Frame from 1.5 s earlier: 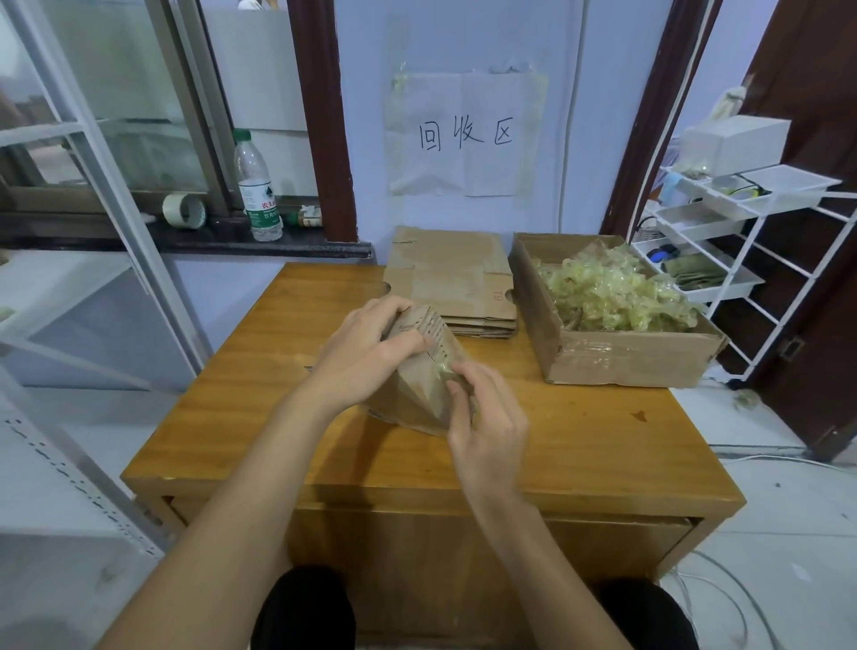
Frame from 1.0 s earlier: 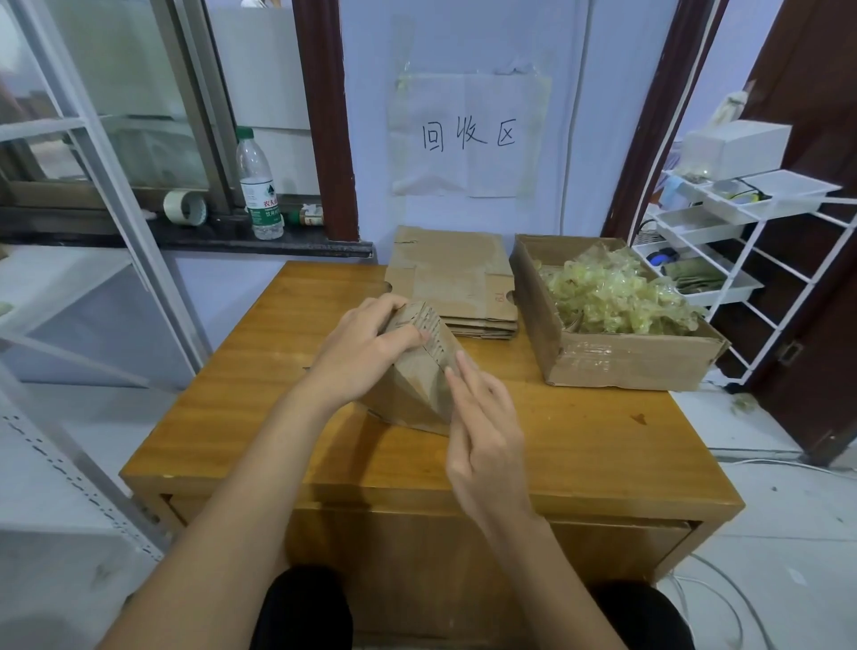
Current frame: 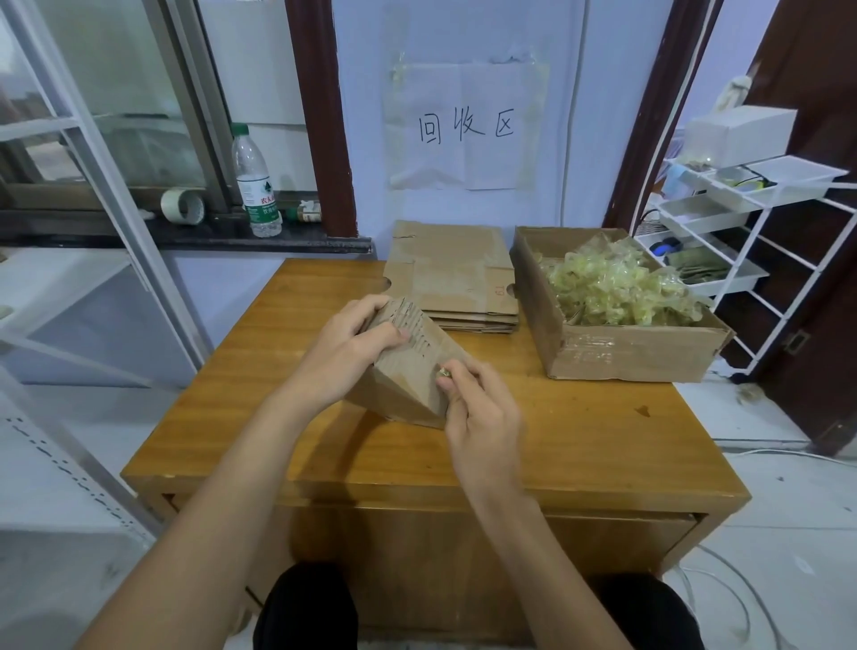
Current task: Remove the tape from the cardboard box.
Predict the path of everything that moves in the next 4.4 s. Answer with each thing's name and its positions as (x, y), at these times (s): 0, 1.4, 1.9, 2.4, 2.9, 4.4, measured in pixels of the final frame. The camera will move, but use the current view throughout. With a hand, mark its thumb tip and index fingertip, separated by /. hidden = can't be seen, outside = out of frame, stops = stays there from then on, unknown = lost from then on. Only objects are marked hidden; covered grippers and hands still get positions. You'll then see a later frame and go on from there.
small brown cardboard box: (407, 366) (368, 363) (375, 388) (371, 387) (374, 391) (374, 401)
strip of yellowish clear packing tape: (443, 373) (410, 351) (432, 358) (429, 364) (437, 367) (451, 392)
left hand: (409, 330)/(413, 317) (337, 361)/(334, 338) (412, 357)/(397, 319) (412, 361)/(401, 324) (414, 360)/(405, 326) (406, 375)/(400, 334)
right hand: (450, 376)/(447, 362) (402, 358)/(409, 344) (442, 362)/(440, 364) (410, 377)/(442, 358) (411, 368)/(433, 369) (457, 369)/(438, 374)

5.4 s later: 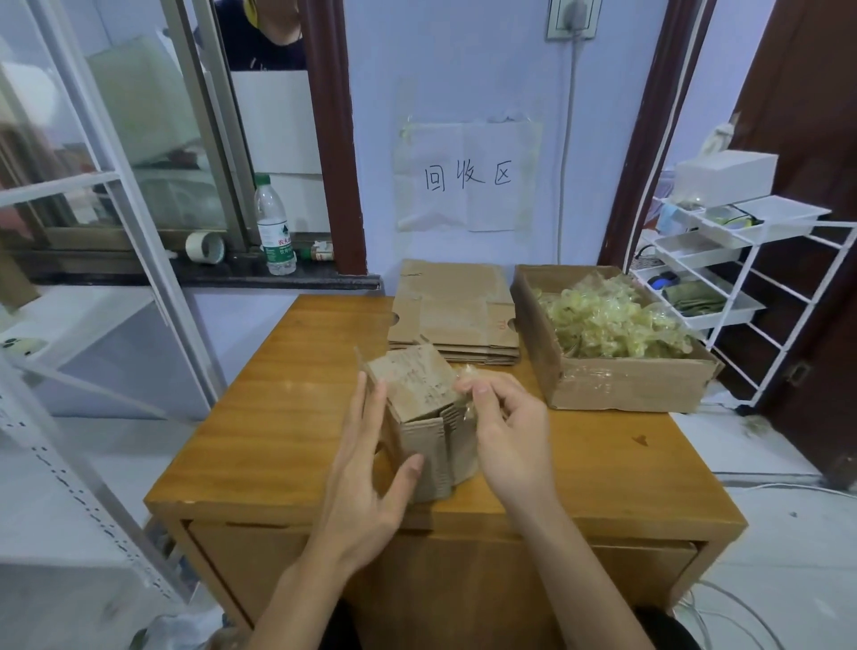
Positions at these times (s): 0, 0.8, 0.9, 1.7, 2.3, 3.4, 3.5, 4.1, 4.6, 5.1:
small brown cardboard box: (424, 418) (440, 413) (441, 415) (443, 416) (442, 417) stops
strip of yellowish clear packing tape: (466, 386) (502, 393) (501, 396) (490, 402) (484, 413) (472, 414) (474, 419) (508, 419) (485, 424) (484, 426)
left hand: (421, 449)/(386, 376) (435, 388)/(437, 381) (436, 388)/(436, 381) (436, 389)/(435, 382) (431, 390)/(431, 382) (428, 393)/(431, 383) (430, 394)/(433, 382) (470, 434)/(436, 382) (462, 435)/(430, 388) (467, 433)/(430, 386)
right hand: (481, 382)/(454, 384) (515, 389)/(495, 376) (516, 393)/(508, 368) (506, 410)/(507, 389) (464, 423)/(493, 413) (486, 407)/(484, 402) (496, 408)/(484, 402) (536, 410)/(507, 411) (495, 432)/(490, 397) (475, 429)/(489, 380)

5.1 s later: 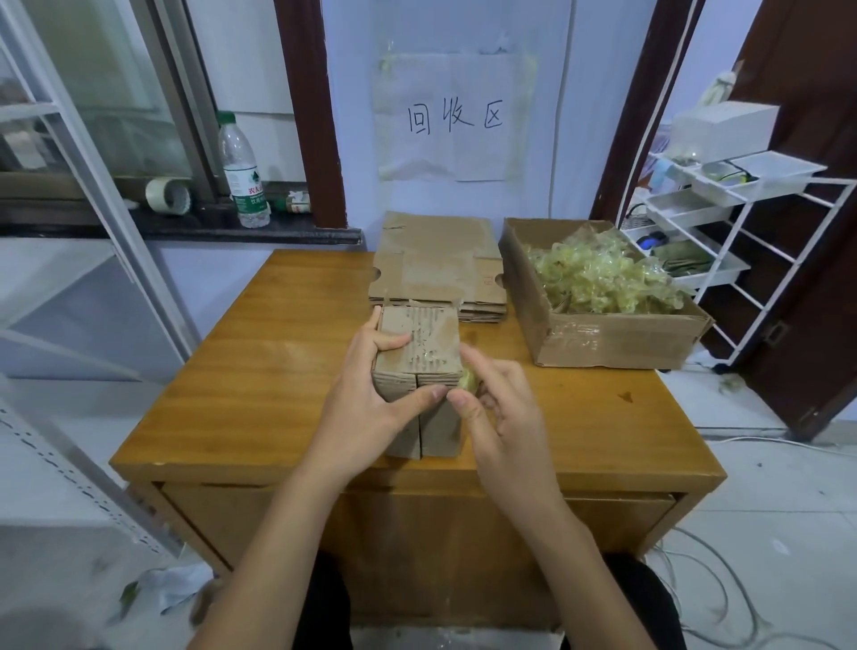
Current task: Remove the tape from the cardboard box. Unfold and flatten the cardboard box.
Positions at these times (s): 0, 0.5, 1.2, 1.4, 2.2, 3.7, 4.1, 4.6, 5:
small brown cardboard box: (419, 378) (419, 380) (415, 379) (418, 379) (420, 380) (438, 402) (448, 402) (442, 393) (435, 397)
left hand: (449, 390)/(411, 341) (443, 394)/(411, 341) (438, 395)/(406, 342) (441, 396)/(411, 340) (446, 398)/(413, 341) (504, 307)/(497, 320) (507, 296)/(505, 310) (486, 265)/(485, 293) (435, 351)/(445, 343)
right hand: (458, 386)/(473, 335) (461, 378)/(470, 373) (475, 363)/(465, 366) (473, 371)/(466, 341) (503, 368)/(480, 364) (572, 290)/(556, 269) (575, 276)/(569, 253) (429, 400)/(477, 330) (439, 409)/(470, 345)

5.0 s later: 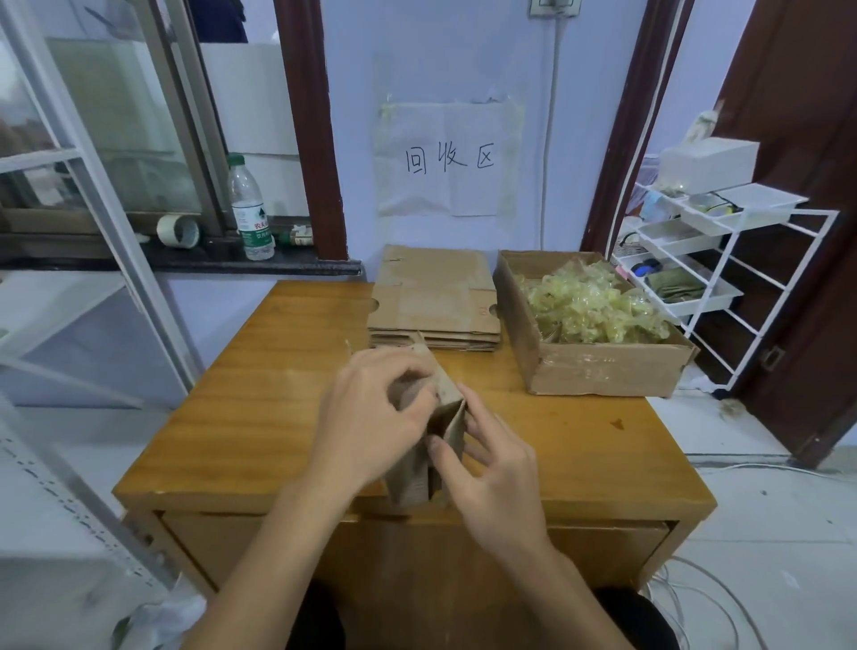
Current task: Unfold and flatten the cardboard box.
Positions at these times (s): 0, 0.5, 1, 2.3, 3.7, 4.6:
small brown cardboard box: (428, 426) (419, 422) (424, 421) (443, 377) (453, 416) (430, 412)
left hand: (428, 382)/(438, 374) (383, 423)/(428, 350) (421, 406)/(384, 358) (368, 366)/(393, 389) (428, 415)/(383, 405) (383, 419)/(373, 405)
right hand: (432, 439)/(461, 376) (465, 396)/(452, 383) (392, 347)/(378, 345) (491, 386)/(491, 316) (501, 429)/(492, 410) (500, 422)/(498, 409)

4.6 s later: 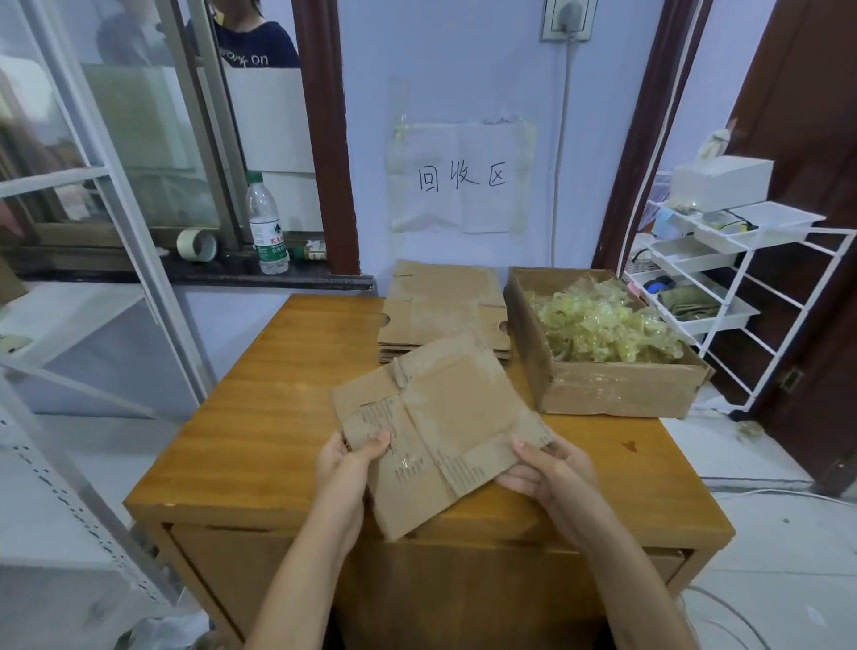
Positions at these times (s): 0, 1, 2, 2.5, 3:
small brown cardboard box: (439, 429) (474, 438) (444, 307) (441, 289) (440, 304)
left hand: (392, 435)/(382, 421) (414, 465)/(413, 460) (396, 321)/(401, 317) (407, 302)/(408, 302) (410, 317)/(410, 301)
right hand: (510, 440)/(508, 427) (530, 437)/(524, 429) (489, 295)/(502, 294) (472, 302)/(491, 268) (446, 320)/(471, 307)

